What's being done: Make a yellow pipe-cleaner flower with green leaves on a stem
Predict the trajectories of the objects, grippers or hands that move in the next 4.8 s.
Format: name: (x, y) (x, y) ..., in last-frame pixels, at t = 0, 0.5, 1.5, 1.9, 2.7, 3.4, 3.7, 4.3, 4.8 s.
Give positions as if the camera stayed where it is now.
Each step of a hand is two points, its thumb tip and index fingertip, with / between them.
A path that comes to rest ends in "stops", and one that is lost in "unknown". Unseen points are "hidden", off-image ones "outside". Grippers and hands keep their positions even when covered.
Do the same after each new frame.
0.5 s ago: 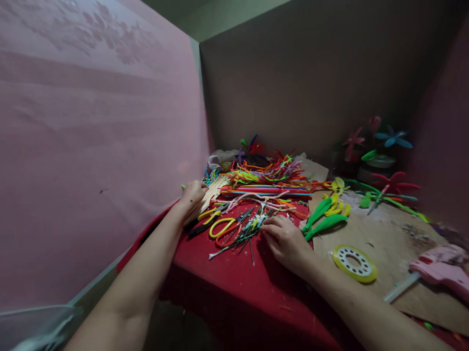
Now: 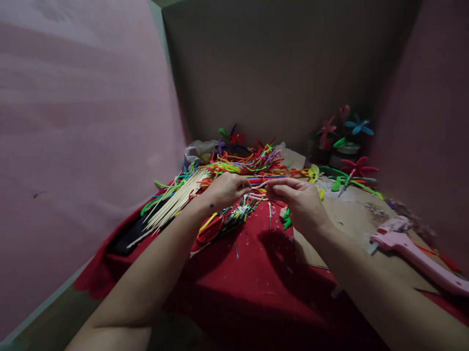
green pipe-cleaner leaf: (288, 222) (288, 222) (288, 222) (319, 209) (266, 165) (287, 177) (277, 165) (291, 188) (332, 220)
left hand: (251, 189)/(251, 192) (245, 218)/(245, 208) (276, 202)/(277, 204) (300, 215)/(299, 219) (269, 174)/(263, 171) (285, 189)/(280, 186) (277, 177)/(269, 174) (297, 204)/(292, 199) (277, 198)/(272, 194)
right hand: (275, 188)/(269, 185) (292, 189)/(285, 186) (324, 173)/(318, 168) (339, 176)/(331, 168) (335, 175)/(329, 169) (444, 156)/(447, 147) (377, 163)/(374, 158) (338, 175)/(333, 171) (319, 187)/(311, 182)

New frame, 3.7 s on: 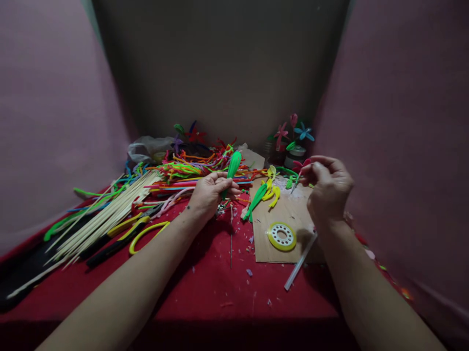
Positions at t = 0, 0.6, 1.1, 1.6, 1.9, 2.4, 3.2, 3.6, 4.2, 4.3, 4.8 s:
green pipe-cleaner leaf: (233, 168) (248, 191) (283, 218) stops
bunch of green wire stems with white tips: (222, 208) (222, 208) (222, 208) (222, 208) (222, 208) (212, 209) (210, 217) (206, 224) (186, 240) (194, 238) (192, 238)
left hand: (235, 180)/(228, 177) (255, 206)/(250, 201) (236, 201)/(231, 197) (216, 214)/(217, 203) (212, 212)/(216, 205) (208, 221)/(210, 216) (211, 217)/(221, 207) (215, 225)/(225, 215) (207, 202)/(217, 199) (208, 201)/(218, 197) unknown
right hand: (315, 165)/(312, 161) (288, 177)/(284, 173) (274, 188)/(267, 184) (261, 197)/(254, 196) (243, 223)/(232, 229) (228, 247)/(229, 249) (222, 246)/(217, 252) (220, 236)/(212, 233) (215, 234)/(199, 219) (214, 232)/(200, 223) (208, 228)/(205, 230)

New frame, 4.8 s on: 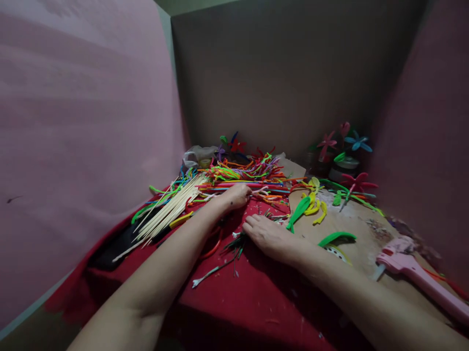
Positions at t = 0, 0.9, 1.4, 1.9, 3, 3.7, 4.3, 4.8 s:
bunch of green wire stems with white tips: (239, 241) (230, 241) (233, 241) (236, 234) (237, 208) (235, 209) (255, 210) (255, 210)
scissors with yellow and red handles: (213, 240) (209, 242) (209, 238) (200, 236) stops
right hand: (249, 233)/(246, 235) (249, 244)/(222, 221) (250, 233)/(242, 235) (251, 230)/(244, 233) (257, 222)/(248, 221) (249, 208)/(248, 212) (272, 245)/(273, 255) (273, 251)/(272, 259)

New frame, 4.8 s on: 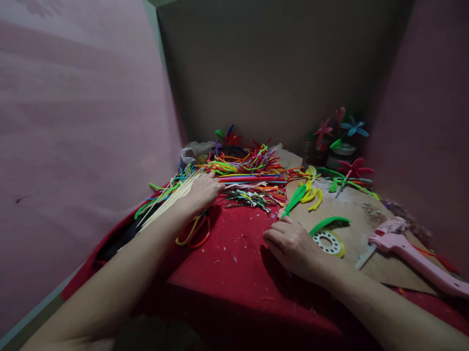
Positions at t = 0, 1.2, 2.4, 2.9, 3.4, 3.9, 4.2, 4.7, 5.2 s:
single green wire stem with white tip: hidden hidden (256, 203) (251, 214) (260, 197) (257, 197) (258, 199) (259, 198) (253, 195)
left hand: (219, 191)/(219, 193) (211, 206)/(210, 209) (249, 199)/(247, 200) (249, 192)/(254, 200) (266, 198)/(272, 204) (262, 194)/(265, 205) (260, 194)/(263, 206) (264, 196)/(266, 208) (257, 190)/(264, 201)
right hand: (267, 238)/(267, 245) (265, 242)/(266, 252) (268, 221)/(259, 219) (273, 217)/(267, 221) (266, 207)/(264, 219) (265, 214)/(258, 222) (266, 220)/(260, 232) (265, 219)/(262, 231) (260, 216)/(258, 225)

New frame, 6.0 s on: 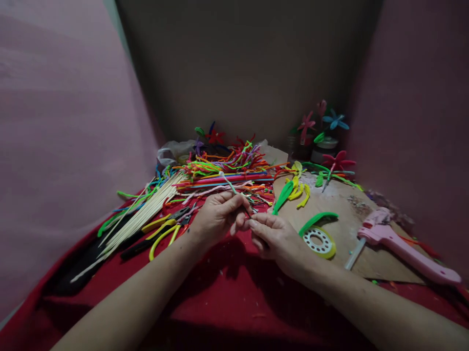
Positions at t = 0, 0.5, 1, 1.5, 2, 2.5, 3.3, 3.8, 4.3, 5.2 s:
single green wire stem with white tip: (237, 194) (232, 192) (237, 188) (262, 190) (271, 197) (266, 198) (250, 204) (218, 196) (217, 181) hidden
left hand: (245, 196)/(250, 209) (245, 197)/(248, 207) (247, 201)/(250, 206) (257, 215)/(251, 224) (259, 223)/(253, 230) (251, 220)/(246, 230) (244, 203)/(243, 211) (229, 190)/(225, 195) (222, 183)/(221, 186) (221, 196)/(217, 199)
right hand: (247, 222)/(242, 233) (250, 222)/(245, 234) (244, 227)/(246, 237) (264, 204)/(260, 201) (268, 199)/(268, 205) (265, 203)/(265, 208) (260, 207)/(259, 217) unknown

